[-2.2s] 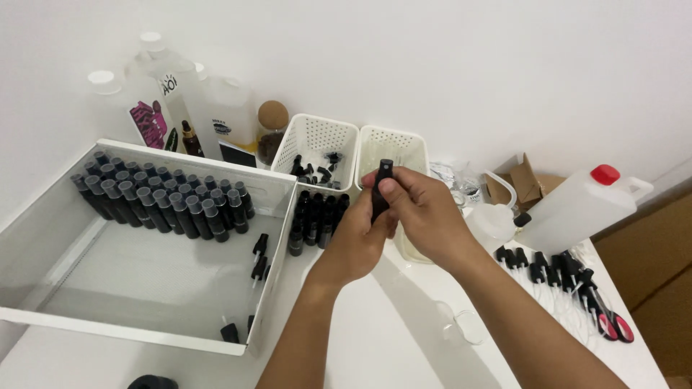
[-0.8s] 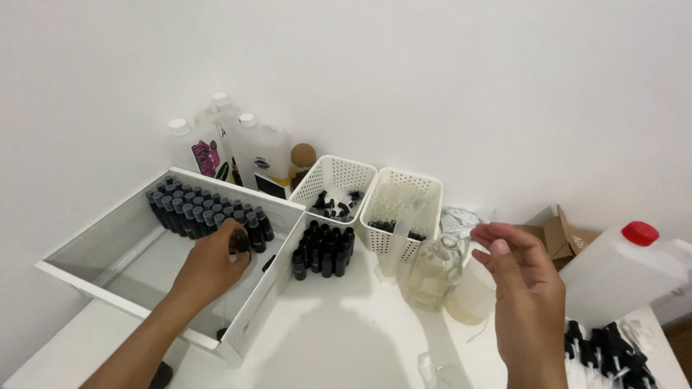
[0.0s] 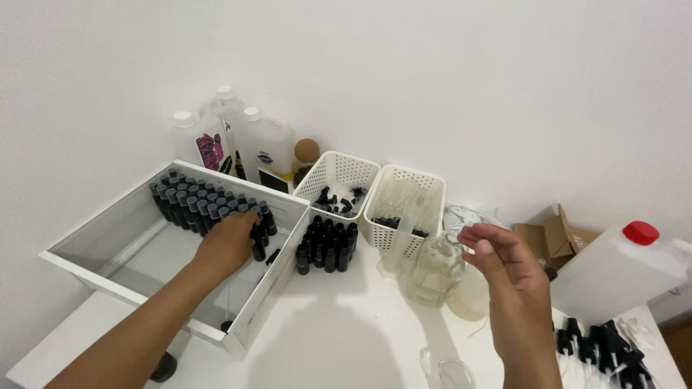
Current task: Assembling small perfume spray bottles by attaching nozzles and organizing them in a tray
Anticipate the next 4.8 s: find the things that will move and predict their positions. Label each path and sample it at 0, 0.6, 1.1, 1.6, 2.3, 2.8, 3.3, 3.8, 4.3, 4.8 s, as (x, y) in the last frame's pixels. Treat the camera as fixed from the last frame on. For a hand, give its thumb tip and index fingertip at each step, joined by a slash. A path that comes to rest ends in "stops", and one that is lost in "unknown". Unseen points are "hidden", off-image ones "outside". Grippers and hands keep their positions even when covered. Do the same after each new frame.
black spray bottle with clear cap: (257, 244) (240, 232) stops
black spray bottle: hidden (418, 249) (488, 245) (497, 247) (484, 247) (479, 246) (470, 238) (476, 237) (404, 240) (398, 250)
small clear cap: hidden hidden hidden hidden hidden hidden hidden (363, 157) (375, 206) (386, 220)
left hand: (245, 241)/(257, 226) (419, 234)/(415, 214) (335, 191)/(342, 186) (351, 198)/(351, 193) (352, 194)/(351, 199) (351, 194)/(357, 187) (333, 153)/(345, 151) (362, 165)/(370, 157) (373, 205)/(389, 200) (388, 219)/(394, 206)
right hand: (483, 243)/(474, 230) (432, 249)/(420, 231) (505, 244)/(500, 227) (512, 246)/(508, 230) (500, 245)/(493, 229) (496, 243)/(488, 227) (485, 237)/(477, 219) (493, 239)/(483, 219) (411, 242)/(405, 229) (408, 248)/(408, 230)

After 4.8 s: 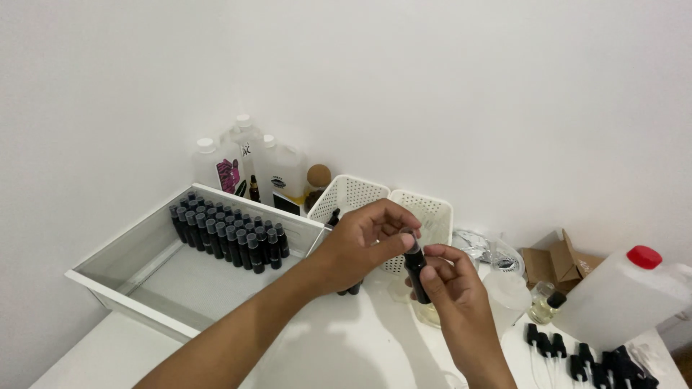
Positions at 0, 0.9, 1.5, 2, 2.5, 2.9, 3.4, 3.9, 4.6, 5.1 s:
black spray bottle: (417, 270) (342, 233) (272, 247) (272, 261) (271, 260) stops
small clear cap: (410, 241) (315, 240) (276, 239) (271, 241) (267, 243) stops
clear glass bottle of pale liquid: (425, 306) (425, 306) (425, 306) (425, 306) (425, 306) (425, 306) (425, 306) (449, 292) (482, 301) (473, 309)
clear graduated cylinder: (411, 268) (411, 268) (411, 268) (411, 268) (411, 268) (411, 268) (413, 271) (412, 285) stops
left hand: (412, 240)/(416, 228) (341, 212)/(358, 210) (284, 246)/(283, 255) (254, 263)/(271, 252) (261, 249)/(272, 238) (387, 310)/(385, 297) (402, 298)/(399, 275) (394, 317)/(394, 301) stops
right hand: (427, 268)/(426, 251) (464, 271)/(473, 245) (481, 269)/(478, 254) (477, 271)/(474, 256) (494, 271)/(490, 257) (532, 267)/(528, 256) (481, 283)/(495, 264) (434, 301)/(474, 268) (465, 302)/(519, 271) (448, 316)/(474, 258)

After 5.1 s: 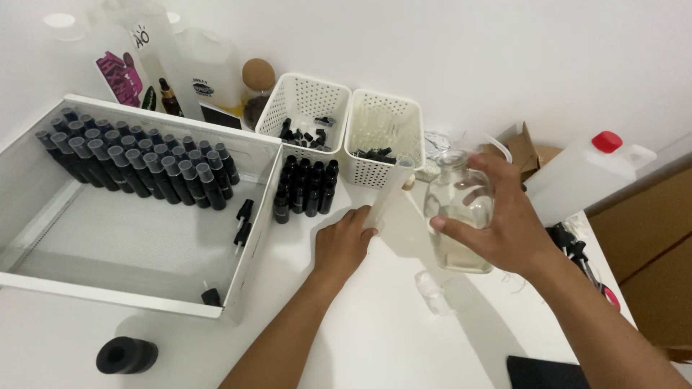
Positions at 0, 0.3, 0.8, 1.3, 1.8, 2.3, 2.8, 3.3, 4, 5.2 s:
clear glass bottle of pale liquid: (461, 214) (460, 216) (462, 214) (469, 208) (478, 209) stops
right hand: (440, 225)/(472, 161) (433, 222)/(447, 158) (427, 216)/(432, 165) (436, 214)/(429, 159) (432, 211)/(424, 158) stops

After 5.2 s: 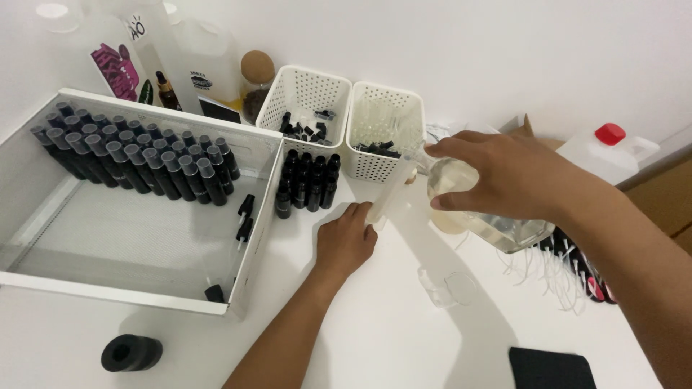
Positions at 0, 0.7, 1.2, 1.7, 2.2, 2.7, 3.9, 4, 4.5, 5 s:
clear glass bottle of pale liquid: (487, 202) (433, 203) (432, 192) stops
plastic squeeze wash bottle: (449, 219) (449, 219) (449, 219) (481, 196) (508, 204) (488, 219) (486, 225) stops
right hand: (438, 203)/(427, 150) (418, 213)/(456, 167) (430, 199)/(474, 145) (464, 217)/(517, 189) (487, 220)/(513, 201) (477, 249)/(495, 218) (479, 243)/(497, 223) (480, 243)/(498, 224) stops

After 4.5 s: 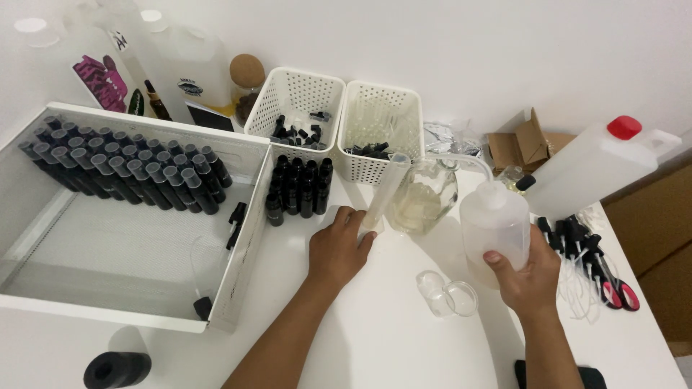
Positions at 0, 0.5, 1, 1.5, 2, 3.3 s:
plastic squeeze wash bottle: (495, 231) (491, 232) (483, 234) (479, 234) (489, 230) (481, 195)
small clear glass beaker: (448, 294) (448, 294) (448, 294) (448, 294) (448, 294) (418, 258)
left hand: (370, 233)/(361, 217) (370, 234)/(362, 216) (371, 235)/(362, 217) (370, 234)/(362, 218) (371, 234)/(362, 217) (421, 299)/(403, 232)
right hand: (489, 248)/(508, 230) (485, 250)/(505, 228) (478, 252)/(497, 228) (472, 253)/(493, 226) (479, 249)/(498, 216) (426, 282)/(438, 237)

